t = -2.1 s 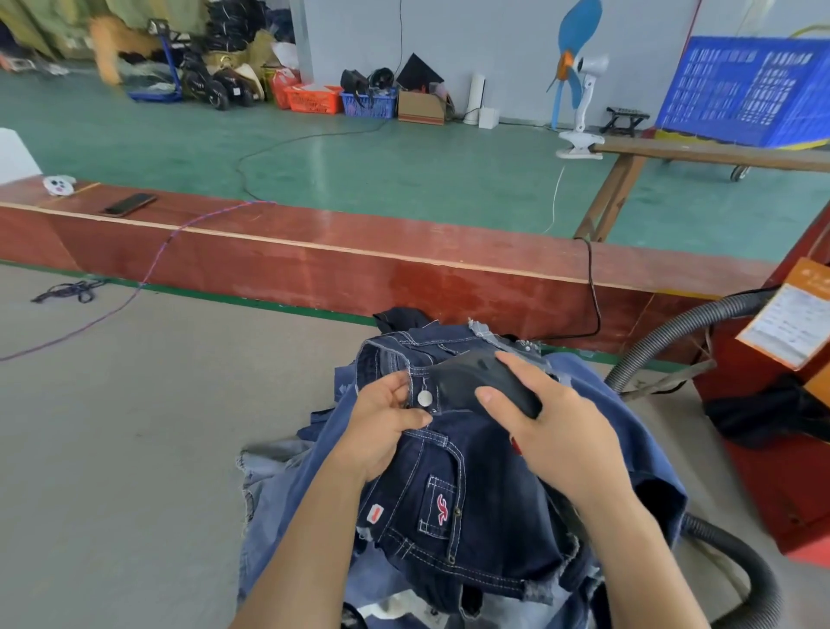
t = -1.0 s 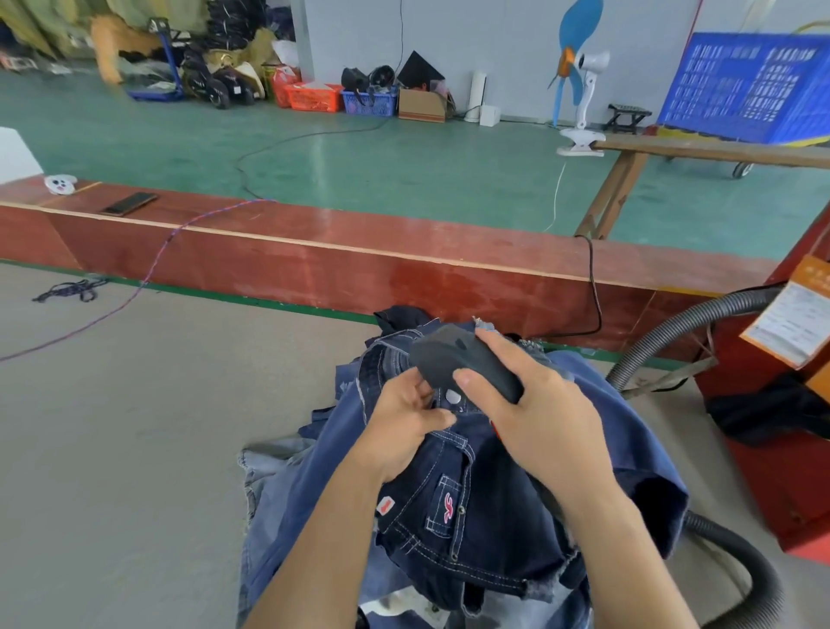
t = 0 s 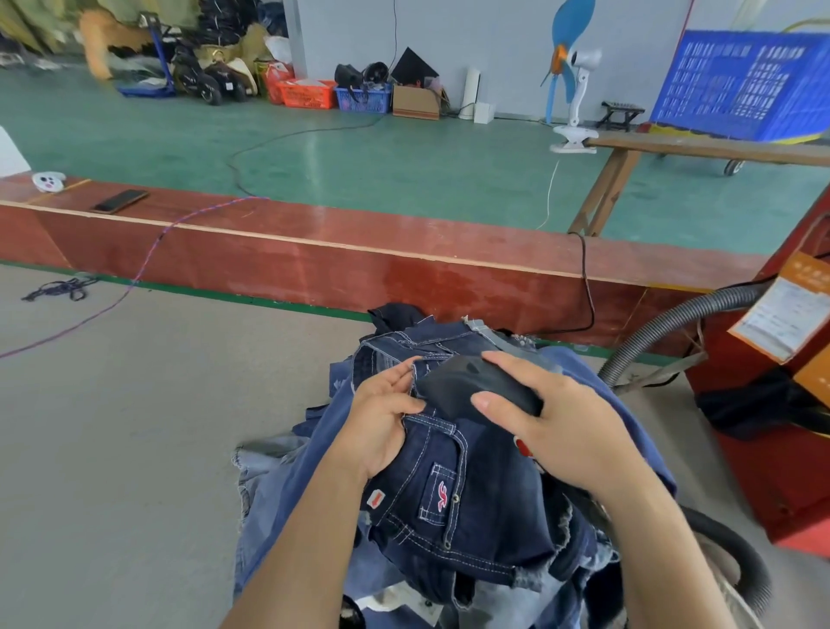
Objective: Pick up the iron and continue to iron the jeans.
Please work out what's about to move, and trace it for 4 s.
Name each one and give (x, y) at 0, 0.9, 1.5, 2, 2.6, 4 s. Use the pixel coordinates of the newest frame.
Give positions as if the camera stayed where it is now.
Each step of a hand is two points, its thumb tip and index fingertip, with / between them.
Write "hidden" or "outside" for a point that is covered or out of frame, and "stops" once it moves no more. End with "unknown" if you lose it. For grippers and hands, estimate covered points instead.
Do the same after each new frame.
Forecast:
black handheld iron with hose: (480, 389) (495, 394) (521, 402) (520, 407) (563, 387) (689, 370)
dark denim shorts with white stitching: (463, 457) (464, 457) (465, 456) (468, 459) (464, 454) (466, 437)
left hand: (419, 408)/(419, 362) (413, 405)/(421, 356) (408, 407)/(420, 357) (418, 414)/(431, 354) (417, 412)/(427, 345) (551, 409)/(548, 403)
right hand: (477, 395)/(478, 347) (491, 402)/(487, 352) (524, 430)/(516, 356) (536, 437)/(507, 388) (566, 431)/(550, 379) (668, 375)/(691, 391)

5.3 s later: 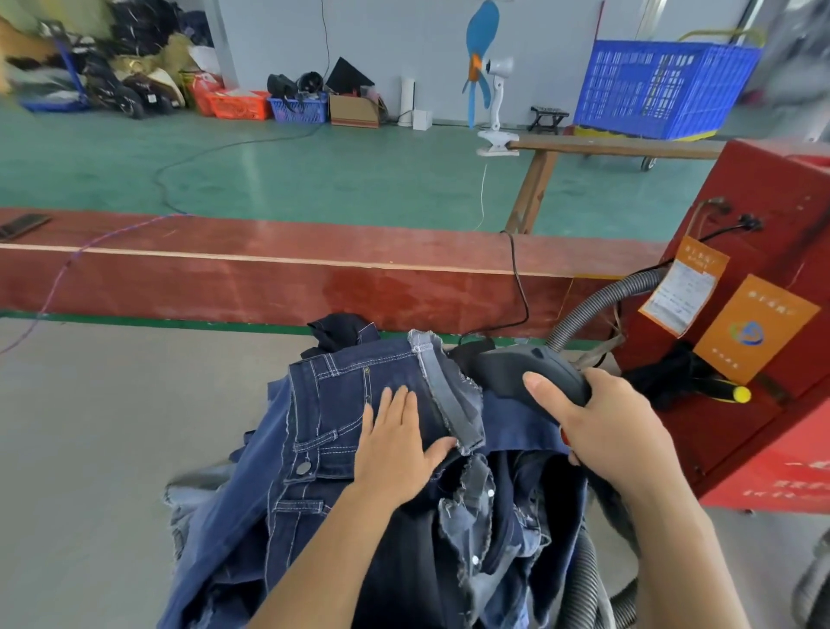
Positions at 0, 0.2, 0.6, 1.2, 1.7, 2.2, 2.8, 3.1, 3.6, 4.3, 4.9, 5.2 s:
black handheld iron with hose: (536, 376) (542, 385) (484, 429) (518, 343) (473, 351) (476, 351) (508, 438) (498, 443) (529, 498) (504, 498) (479, 467) (472, 443)
left hand: (452, 431)/(411, 383) (464, 441)/(404, 382) (471, 486)/(397, 386) (468, 443)/(403, 384) (511, 424)/(502, 380) (490, 398)/(489, 382) (472, 443)/(384, 387) (475, 453)/(386, 389) (468, 470)/(387, 393) (471, 481)/(391, 395) stops
right hand: (527, 369)/(558, 404) (529, 377)/(565, 409) (463, 422)/(510, 437) (502, 338)/(523, 371) (492, 329)/(487, 326) (484, 414)/(511, 329) (531, 490)/(544, 413) (521, 491)/(523, 421) (547, 564)/(560, 477) (521, 563)/(547, 495) (493, 514)/(518, 495) (485, 486)/(489, 442)

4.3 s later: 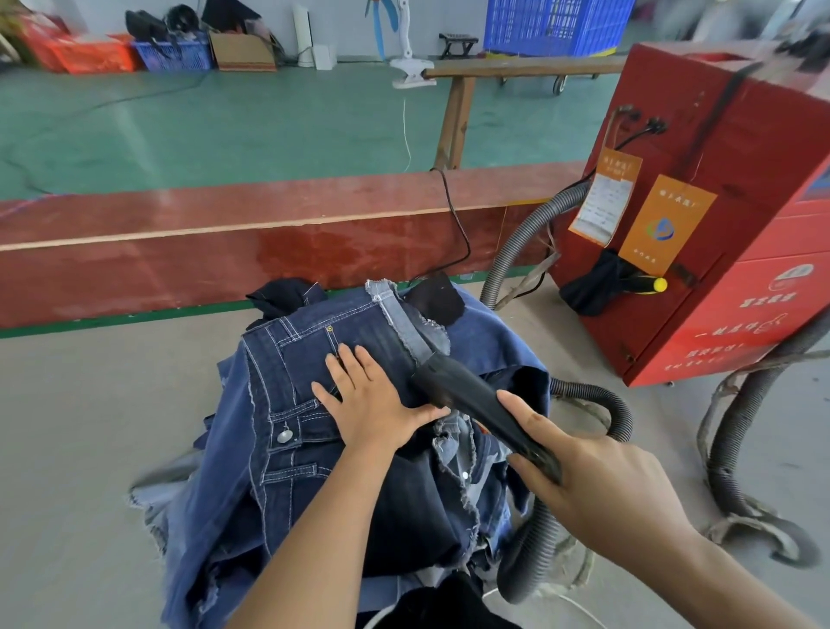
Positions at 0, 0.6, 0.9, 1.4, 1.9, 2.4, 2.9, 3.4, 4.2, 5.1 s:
black handheld iron with hose: (480, 405) (451, 387) (441, 367) (503, 347) (462, 409) (432, 372) (486, 390) (458, 407) (481, 417) (491, 368)
left hand: (445, 405)/(353, 344) (441, 404)/(353, 344) (446, 401)/(353, 345) (441, 391)/(344, 340) (440, 408)/(349, 347) (440, 405)/(350, 347) (446, 408)/(351, 346) (443, 407)/(351, 347) (448, 412)/(351, 348) (437, 385)/(345, 342)
right hand: (502, 456)/(518, 391) (471, 425)/(490, 404) (460, 402)/(457, 363) (514, 402)/(520, 324) (469, 450)/(482, 390) (440, 409)/(442, 345) (490, 442)/(500, 375) (469, 446)/(482, 382) (489, 466)/(500, 398) (497, 433)/(511, 367)

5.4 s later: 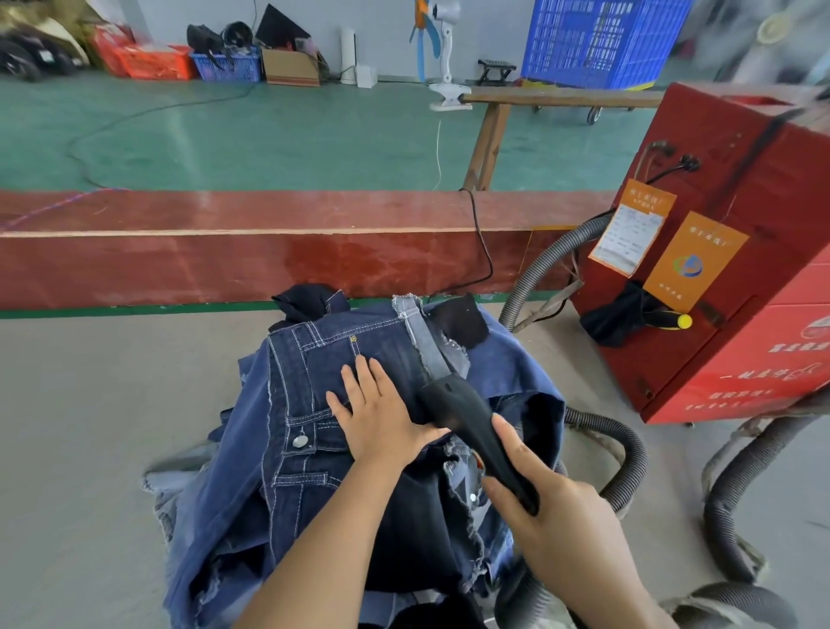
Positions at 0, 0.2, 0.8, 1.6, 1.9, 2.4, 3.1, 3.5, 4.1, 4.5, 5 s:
black handheld iron with hose: (479, 432) (451, 397) (490, 429) (486, 410) (460, 414) (499, 378) (459, 412) (482, 373) (455, 370) (472, 446) (512, 368)
dark denim shorts with white stitching: (375, 444) (375, 444) (375, 444) (375, 444) (375, 444) (382, 450) (384, 455) (384, 455) (384, 455) (384, 455) (381, 463)
left hand: (450, 420)/(366, 356) (448, 419)/(368, 357) (454, 424)/(368, 357) (459, 425)/(370, 359) (456, 427)/(371, 361) (467, 427)/(376, 369) (453, 440)/(376, 355) (454, 440)/(376, 355) (453, 440)/(378, 358) (454, 443)/(377, 358) (468, 427)/(388, 377)
right hand: (478, 474)/(498, 411) (455, 434)/(463, 371) (489, 480)/(510, 415) (483, 459)/(506, 398) (458, 451)/(470, 384) (500, 442)/(526, 375) (457, 446)/(466, 383) (481, 422)/(503, 366) (455, 406)/(464, 348) (473, 485)/(500, 424) (510, 429)/(536, 357)

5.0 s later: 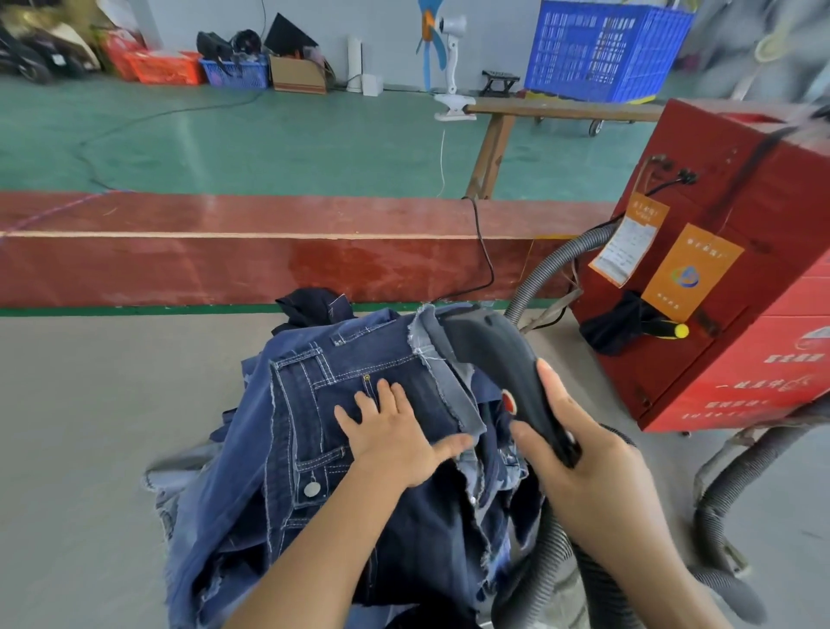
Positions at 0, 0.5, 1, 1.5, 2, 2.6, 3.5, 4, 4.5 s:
black handheld iron with hose: (512, 371) (507, 437) (452, 400) (482, 454) (484, 399) (465, 388) (484, 420) (470, 378) (472, 439)
left hand: (468, 429)/(390, 379) (454, 440)/(385, 352) (452, 441)/(384, 358) (449, 443)/(383, 358) (454, 442)/(385, 358) (454, 440)/(383, 359) (454, 440)/(383, 358) (454, 441)/(383, 360) (451, 437)/(365, 361)
right hand: (509, 429)/(534, 361) (503, 504)/(528, 433) (451, 437)/(465, 377) (481, 508)/(512, 437) (478, 461)/(501, 390) (463, 435)/(483, 374) (482, 480)/(504, 410) (469, 416)/(480, 352) (476, 480)/(487, 412)

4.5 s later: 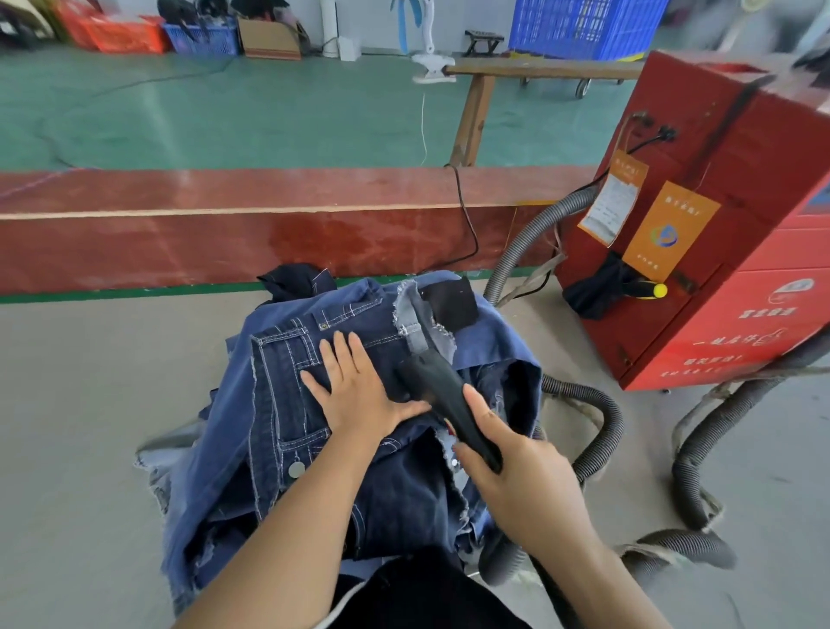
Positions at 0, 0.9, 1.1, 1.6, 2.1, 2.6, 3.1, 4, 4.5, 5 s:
black handheld iron with hose: (449, 399) (429, 358) (436, 328) (427, 353) (458, 398) (445, 330) (428, 363) (435, 326) (432, 368) (508, 375)
left hand: (433, 401)/(345, 332) (433, 402)/(352, 335) (433, 404)/(350, 335) (433, 402)/(351, 336) (436, 406)/(350, 336) (437, 404)/(351, 335) (433, 403)/(350, 337) (436, 403)/(351, 337) (434, 403)/(351, 336) (434, 377)/(374, 408)
right hand: (454, 438)/(463, 373) (432, 391)/(439, 336) (439, 363)/(450, 304) (431, 388)/(436, 333) (460, 447)/(471, 381) (447, 375)/(460, 309) (431, 401)/(439, 344) (437, 371)/(449, 307) (434, 411)/(443, 352) (502, 446)/(526, 378)

